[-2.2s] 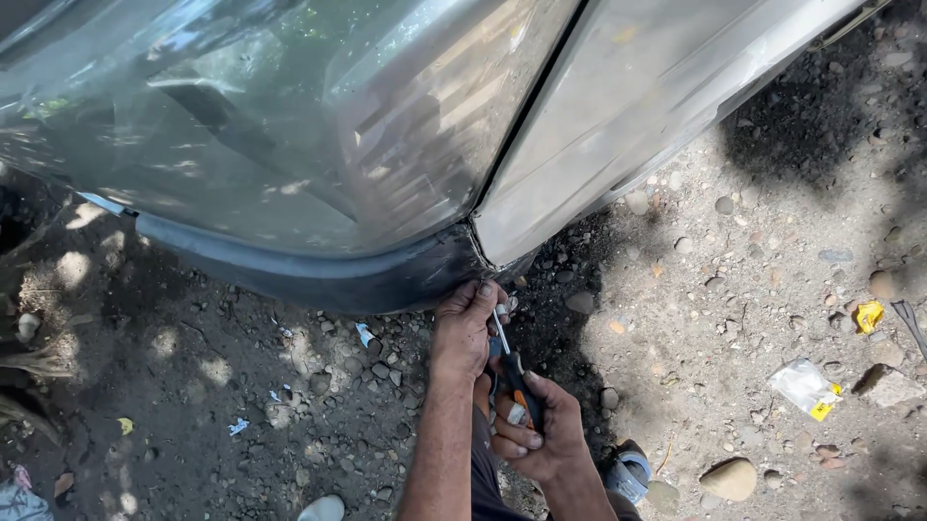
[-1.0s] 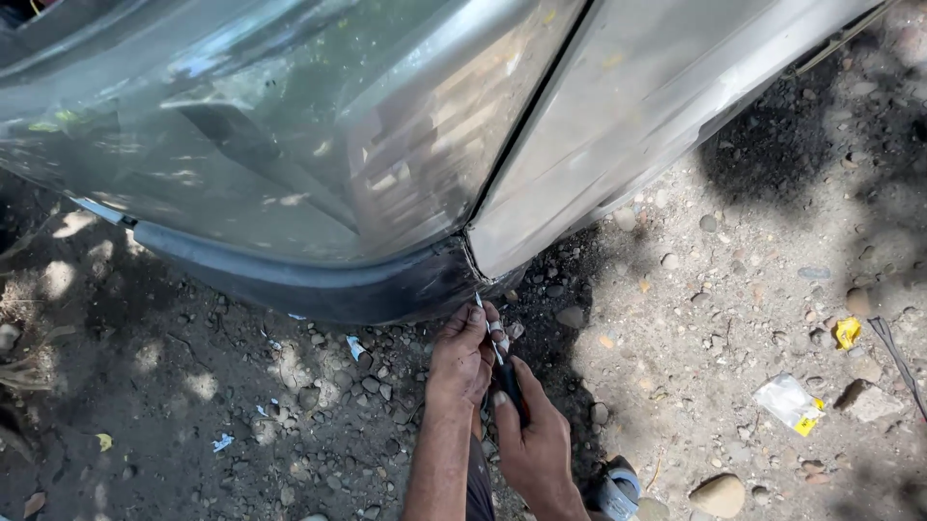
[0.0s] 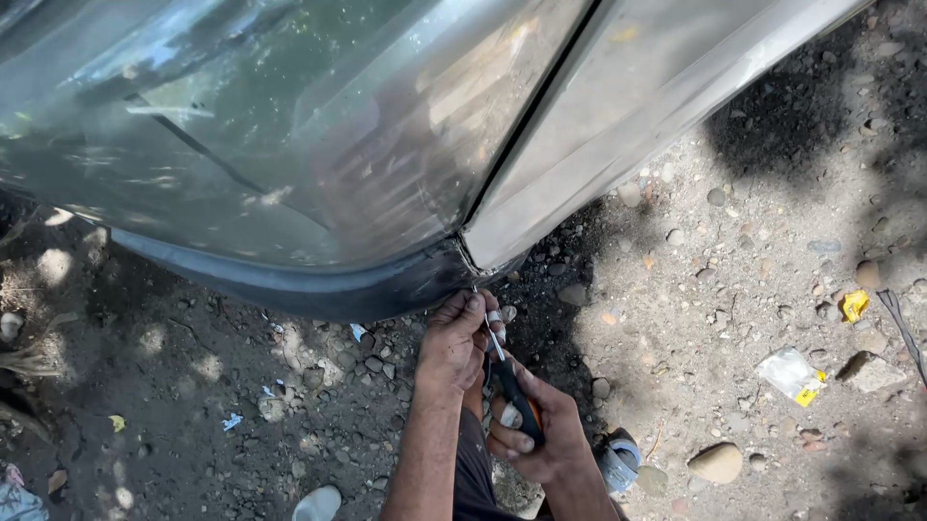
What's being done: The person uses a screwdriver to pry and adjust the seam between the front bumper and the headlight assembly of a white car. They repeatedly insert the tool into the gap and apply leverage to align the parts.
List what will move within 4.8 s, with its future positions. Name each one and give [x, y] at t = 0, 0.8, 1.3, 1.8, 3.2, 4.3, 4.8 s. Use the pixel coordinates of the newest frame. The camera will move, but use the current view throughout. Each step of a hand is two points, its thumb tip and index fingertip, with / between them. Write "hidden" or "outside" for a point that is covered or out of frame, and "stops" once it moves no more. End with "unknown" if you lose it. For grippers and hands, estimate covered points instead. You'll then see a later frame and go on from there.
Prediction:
right hand: [520, 384]/[493, 357] [530, 380]/[505, 358] [500, 393]/[507, 354] [522, 391]/[511, 365] [538, 378]/[498, 363] [505, 400]/[506, 363] [507, 386]/[504, 359]

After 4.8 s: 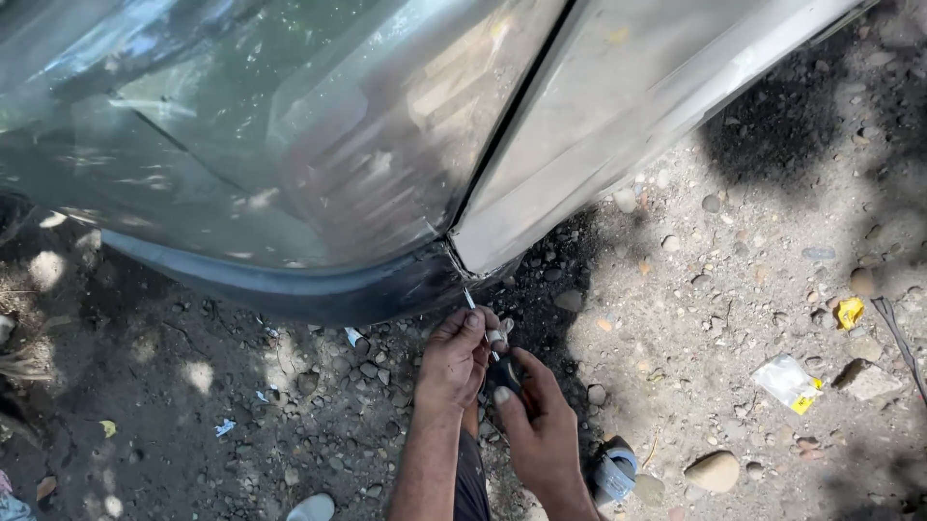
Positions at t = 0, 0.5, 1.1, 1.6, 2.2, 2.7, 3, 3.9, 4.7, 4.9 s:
black and orange screwdriver: [498, 366] [513, 368] [503, 365] [502, 369] [505, 360] [512, 370] [501, 365] [506, 369] [509, 358] [522, 351]
right hand: [508, 384]/[506, 356] [510, 387]/[499, 360] [523, 382]/[490, 364] [506, 386]/[511, 356] [507, 397]/[523, 357] [527, 380]/[504, 367] [510, 390]/[523, 359] [520, 380]/[511, 356] [541, 370]/[500, 363] [550, 358]/[513, 345]

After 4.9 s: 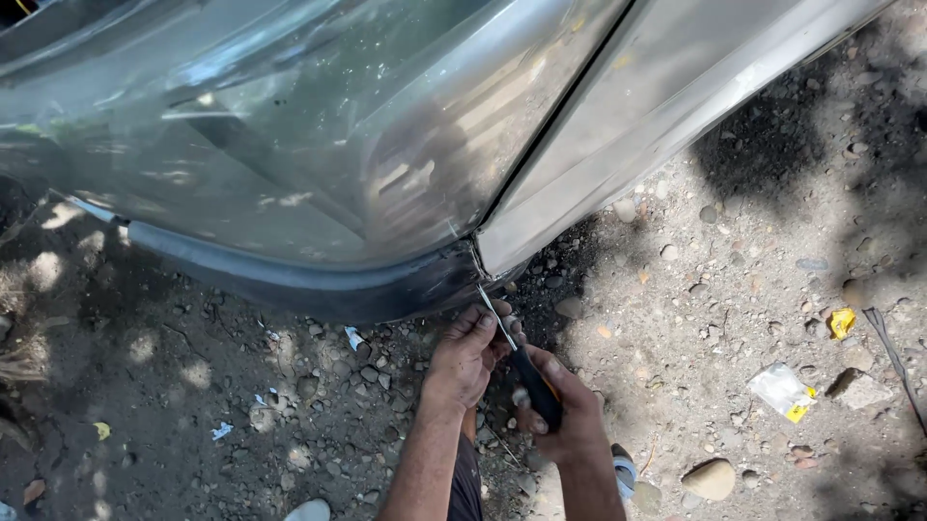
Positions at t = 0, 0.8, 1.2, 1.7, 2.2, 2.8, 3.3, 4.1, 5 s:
black and orange screwdriver: [520, 357] [505, 358] [503, 363] [498, 364] [500, 367] [503, 353] [500, 359] [509, 363] [496, 359]
right hand: [547, 363]/[511, 351] [508, 372]/[512, 354] [522, 373]/[492, 380] [507, 373]/[496, 372] [504, 380]/[507, 370] [516, 376]/[504, 374] [519, 367]/[491, 379] [519, 365]/[500, 363] [496, 381]/[504, 356]

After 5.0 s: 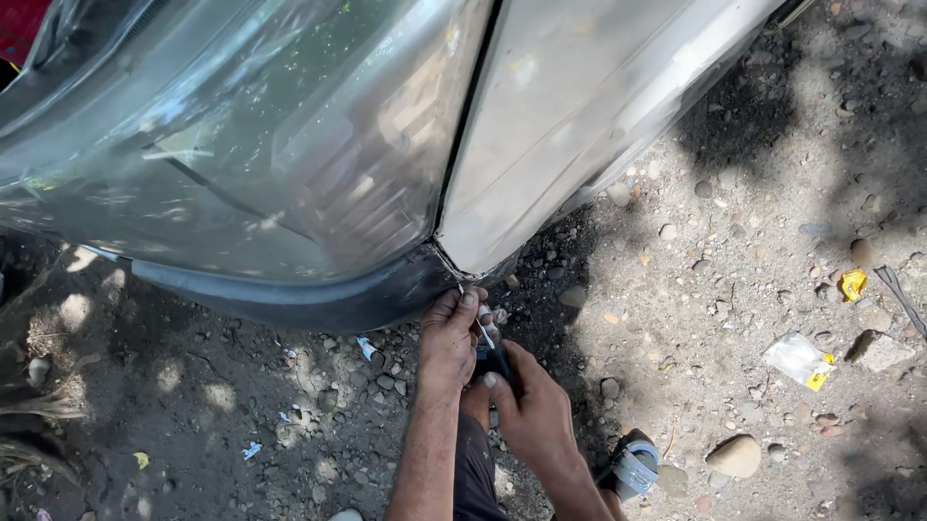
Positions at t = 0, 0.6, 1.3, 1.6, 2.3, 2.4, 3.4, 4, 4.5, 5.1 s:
right hand: [494, 373]/[501, 349] [520, 365]/[494, 372] [504, 379]/[494, 358] [497, 379]/[504, 345] [506, 384]/[504, 351] [505, 389]/[504, 354] [493, 376]/[502, 343] [491, 381]/[499, 350] [493, 379]/[500, 351] [487, 388]/[498, 351]

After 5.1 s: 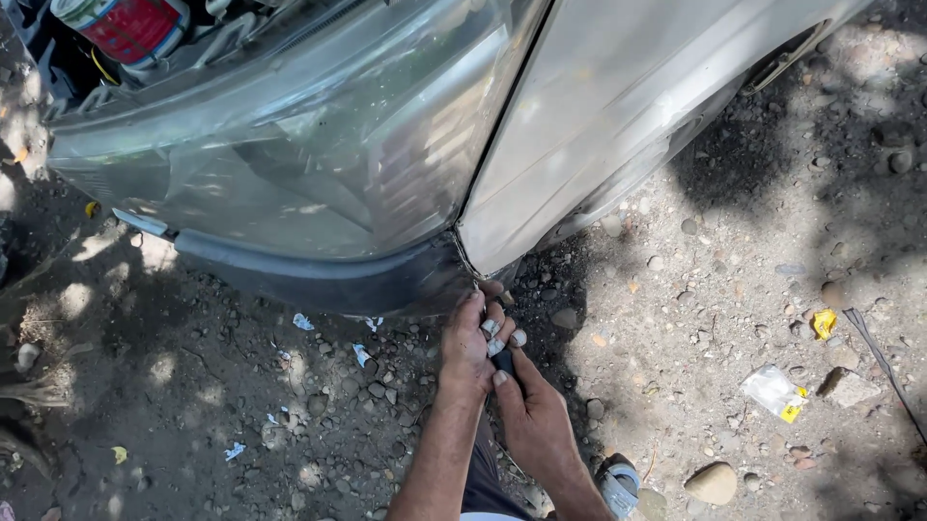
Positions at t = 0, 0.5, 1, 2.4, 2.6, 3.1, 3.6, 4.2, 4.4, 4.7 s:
black and orange screwdriver: [498, 353] [500, 345] [502, 342] [500, 339] [500, 341] [512, 342] [514, 340] [515, 342] [517, 340] [524, 337]
right hand: [499, 373]/[509, 343] [503, 361]/[513, 334] [501, 363]/[516, 334] [497, 365]/[519, 329] [501, 362]/[511, 327] [510, 363]/[515, 332] [512, 360]/[522, 330] [510, 364]/[526, 324] [514, 359]/[527, 329] [533, 340]/[513, 340]

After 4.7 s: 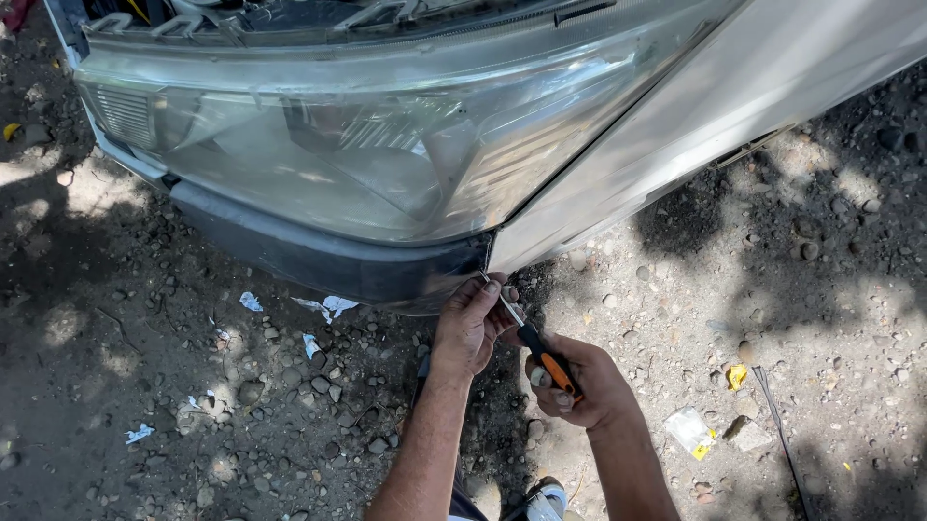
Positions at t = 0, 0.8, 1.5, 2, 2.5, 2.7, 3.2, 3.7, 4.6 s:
black and orange screwdriver: [527, 334] [530, 340] [524, 365] [526, 375] [515, 371] [517, 375] [521, 360] [518, 358] [527, 351]
left hand: [492, 287]/[500, 281] [496, 292]/[508, 291] [493, 309]/[500, 309] [491, 314]/[502, 313] [487, 308]/[494, 309] [483, 306]/[493, 310] [473, 300]/[488, 300] [485, 302]/[491, 304] [476, 297]/[487, 297]
right hand: [541, 337]/[513, 337] [557, 362]/[543, 345] [537, 401]/[545, 373] [539, 400]/[531, 381] [535, 386]/[517, 379] [527, 393]/[522, 375] [521, 379]/[524, 361] [529, 368]/[520, 369] [523, 376]/[533, 355]

